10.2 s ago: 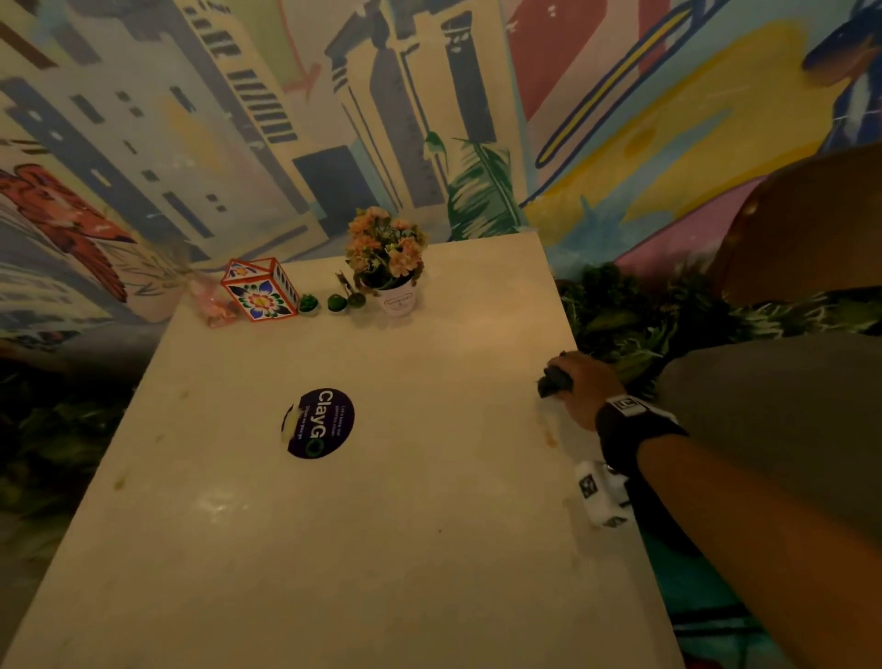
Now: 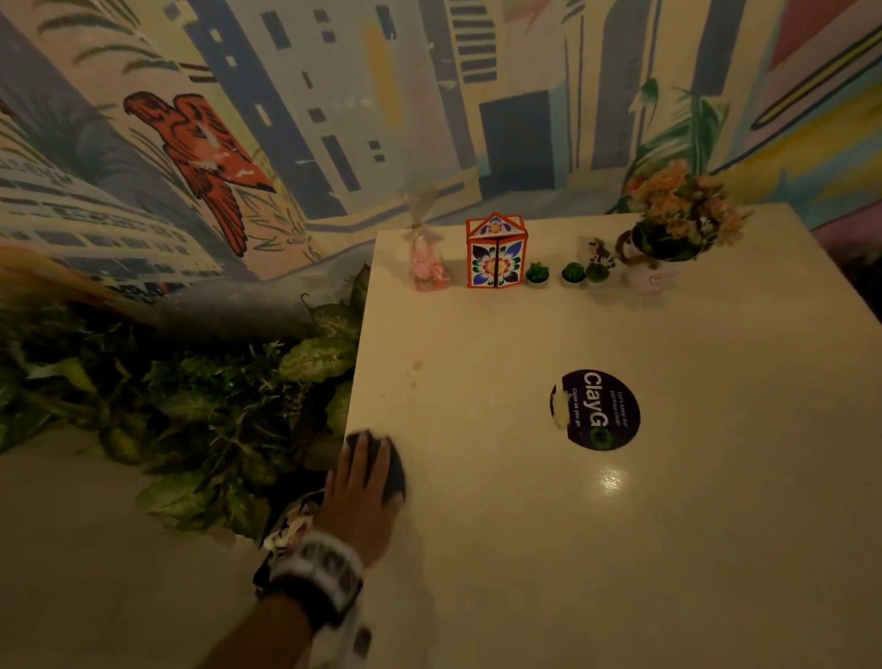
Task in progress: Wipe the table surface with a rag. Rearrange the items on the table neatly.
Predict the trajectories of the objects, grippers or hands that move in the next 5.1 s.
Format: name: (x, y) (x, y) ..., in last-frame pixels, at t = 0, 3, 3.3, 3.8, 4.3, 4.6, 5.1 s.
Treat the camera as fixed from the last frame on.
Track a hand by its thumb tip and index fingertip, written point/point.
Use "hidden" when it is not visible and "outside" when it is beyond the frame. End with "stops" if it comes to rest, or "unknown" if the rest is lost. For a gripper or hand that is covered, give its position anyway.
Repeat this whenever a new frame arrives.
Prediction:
pot of orange flowers: (674, 226) (674, 226) (674, 226) (674, 226) (677, 222) (698, 242) (738, 309)

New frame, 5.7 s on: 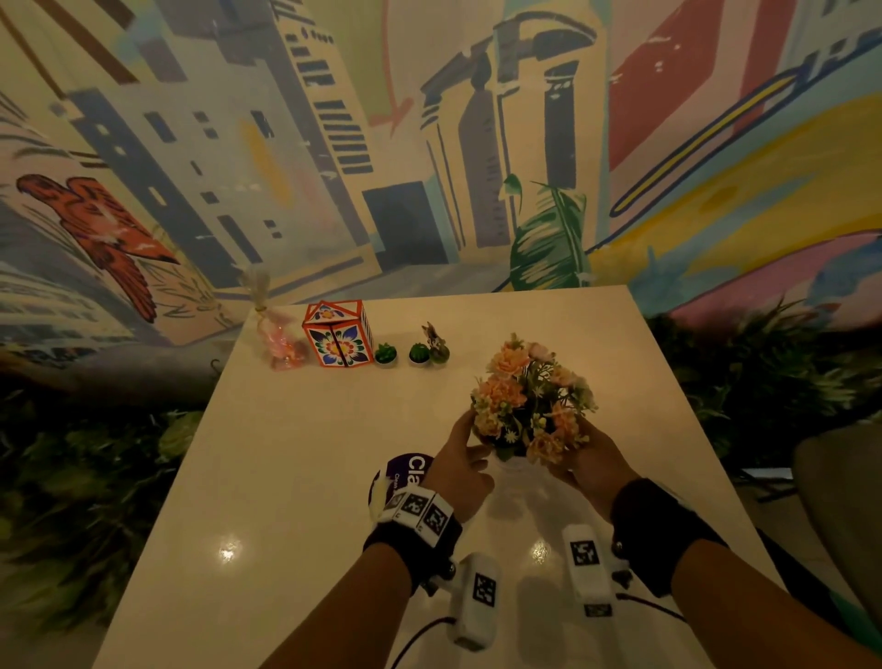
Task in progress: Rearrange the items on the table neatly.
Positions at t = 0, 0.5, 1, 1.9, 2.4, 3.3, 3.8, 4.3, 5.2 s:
pot of orange flowers: (529, 406) (531, 401) (560, 405) stops
small rabbit figurine: (438, 348) (438, 348) (438, 348) (438, 348) (439, 345) (447, 414) (448, 419) (464, 430) (459, 417)
small green potted cactus: (419, 355) (419, 355) (419, 355) (419, 355) hidden hidden (427, 427) (437, 441) (431, 440)
left hand: (493, 487)/(477, 414) (502, 484)/(480, 412) (523, 485)/(504, 408) (422, 416)/(428, 404) (451, 365)/(425, 331) (465, 431)/(447, 421) (429, 437)/(435, 413) (439, 450)/(444, 425) unknown
right hand: (549, 467)/(538, 425) (550, 463)/(540, 424) (572, 454)/(568, 425) (586, 537)/(579, 526) (511, 588)/(501, 592) (461, 463)/(467, 406) (443, 424)/(441, 411) (461, 439)/(460, 423) unknown

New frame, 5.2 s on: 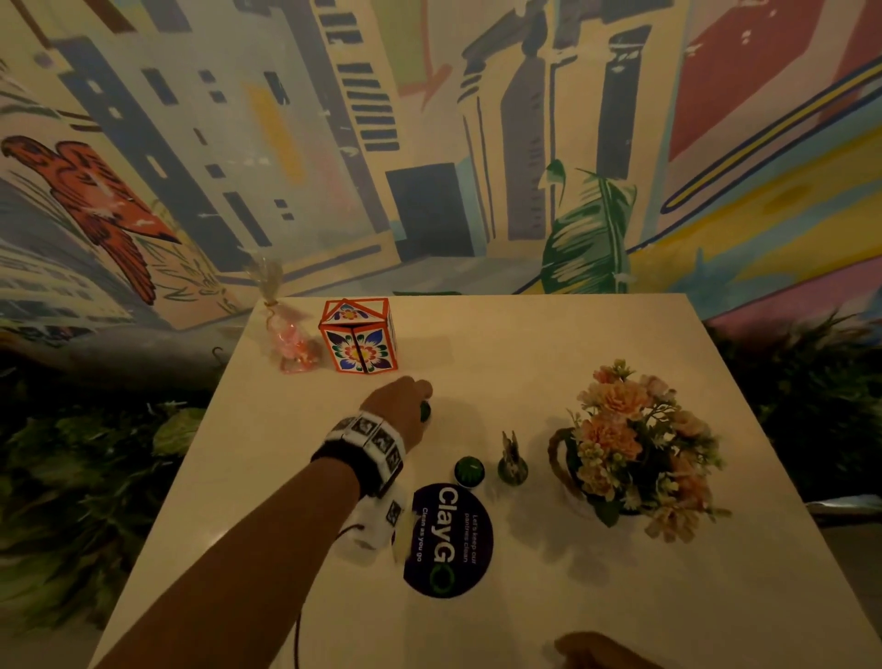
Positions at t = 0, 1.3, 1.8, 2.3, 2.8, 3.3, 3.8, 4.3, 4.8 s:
colorful patterned house-shaped box: (358, 335) (358, 335) (365, 340) (345, 424) (339, 451) (339, 451) (310, 447) (310, 447) (275, 464)
pink figurine in cellophane wrap: (289, 338) (289, 338) (289, 338) (289, 338) (289, 338) (289, 338) (288, 340) (247, 399) (219, 453)

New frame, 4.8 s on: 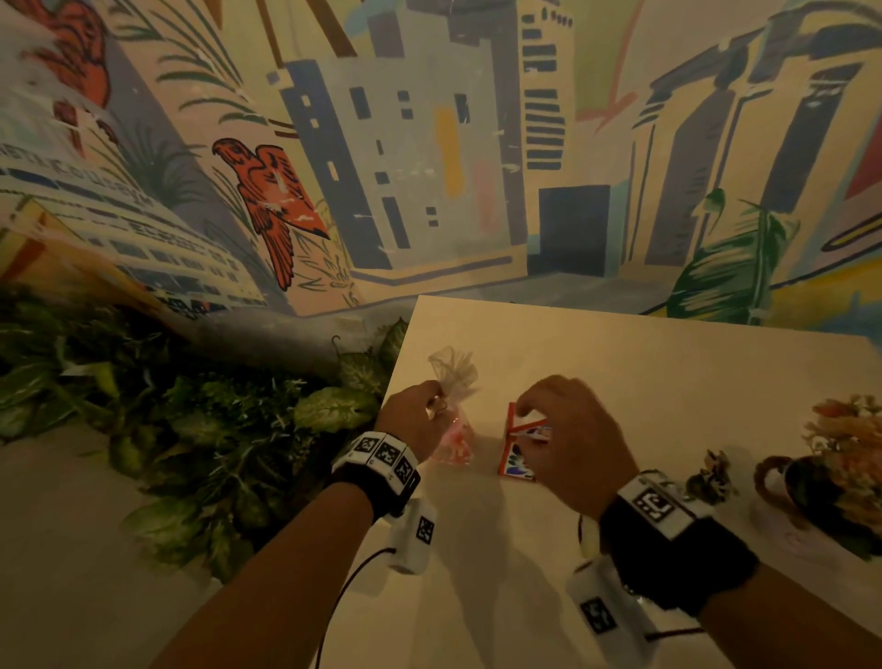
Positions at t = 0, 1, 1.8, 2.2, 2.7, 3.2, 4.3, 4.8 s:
colorful patterned house-shaped box: (524, 444) (542, 448) (561, 454) (565, 450) (560, 451) (530, 441) stops
pink figurine in cellophane wrap: (453, 428) (472, 435) (477, 427) stops
left hand: (451, 408)/(443, 403) (470, 426)/(459, 412) (514, 414)/(507, 365) (573, 454)/(572, 400) (568, 459)/(577, 393) (637, 484)/(638, 479) (710, 509)/(695, 455) (818, 600)/(779, 523)
right hand: (523, 441)/(517, 420) (554, 447)/(547, 401) (641, 483)/(619, 425) (617, 493)/(599, 450) (631, 498)/(609, 439) (686, 520)/(667, 506) (791, 608)/(808, 590) (846, 564)/(853, 507)

